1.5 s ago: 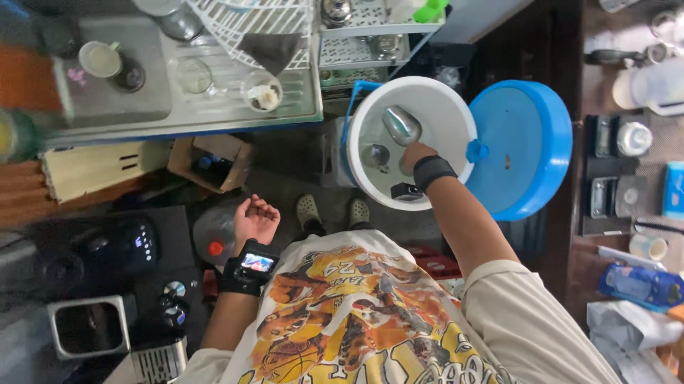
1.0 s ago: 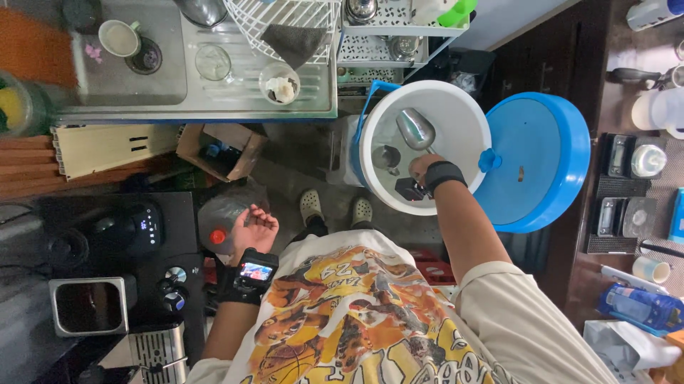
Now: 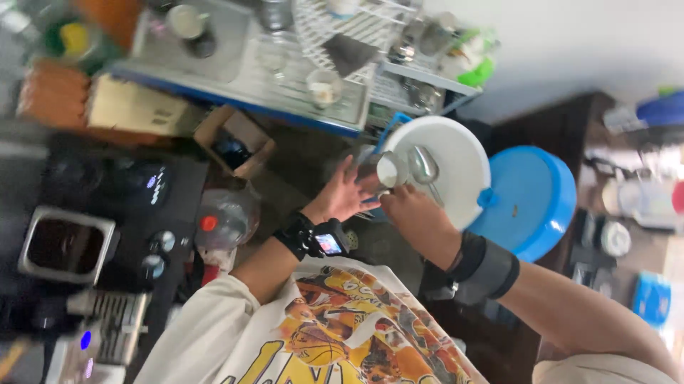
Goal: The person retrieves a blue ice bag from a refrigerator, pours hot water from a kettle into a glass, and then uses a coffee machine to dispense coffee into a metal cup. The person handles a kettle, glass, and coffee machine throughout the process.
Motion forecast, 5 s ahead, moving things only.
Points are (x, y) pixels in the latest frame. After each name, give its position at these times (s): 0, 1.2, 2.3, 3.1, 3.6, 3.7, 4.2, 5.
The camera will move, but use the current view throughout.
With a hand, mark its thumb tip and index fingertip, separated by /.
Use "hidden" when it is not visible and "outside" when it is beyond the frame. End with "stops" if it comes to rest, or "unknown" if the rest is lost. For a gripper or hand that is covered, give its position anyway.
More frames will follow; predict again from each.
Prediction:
small steel milk pitcher: (382, 172) (173, 338) (151, 329) (166, 316) (161, 327) (164, 321) (147, 324) (143, 325)
left hand: (346, 159)/(370, 165) (154, 348)/(167, 319) (145, 343)/(150, 323) (158, 330)/(166, 321) (150, 338)/(159, 328) (157, 335)/(163, 322) (139, 339)/(144, 325) (137, 338)/(142, 320)
right hand: (396, 213)/(393, 207) (187, 351)/(147, 338) (164, 325)/(125, 314) (110, 332)/(114, 323) (114, 329)/(116, 320) (121, 329)/(121, 319) (165, 329)/(140, 312) (159, 329)/(130, 315)

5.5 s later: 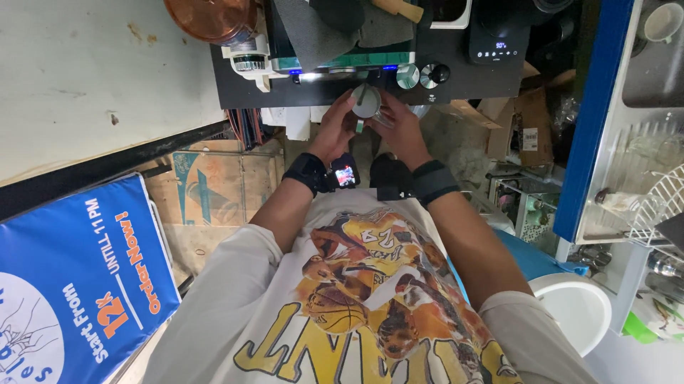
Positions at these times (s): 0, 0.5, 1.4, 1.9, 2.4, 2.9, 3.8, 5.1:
right hand: (368, 122)/(377, 90) (373, 124)/(380, 90) (374, 121)/(379, 89) (436, 60)/(436, 42) (431, 14)/outside (426, 33)/(431, 11) (427, 35)/(436, 2) (428, 37)/(433, 3)

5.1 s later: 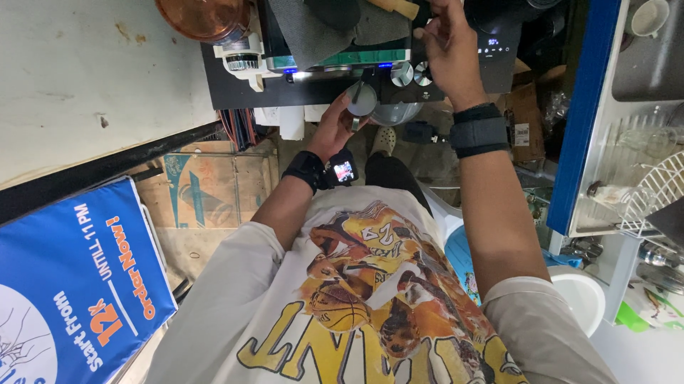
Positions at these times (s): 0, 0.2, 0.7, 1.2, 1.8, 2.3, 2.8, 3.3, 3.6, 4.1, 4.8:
right hand: (423, 33)/outside (422, 33)/outside (419, 33)/outside (418, 33)/outside (418, 31)/outside (416, 36)/(425, 0) (391, 22)/outside (393, 32)/outside (428, 40)/(448, 9) (391, 68)/(415, 23) (393, 69)/(412, 27)

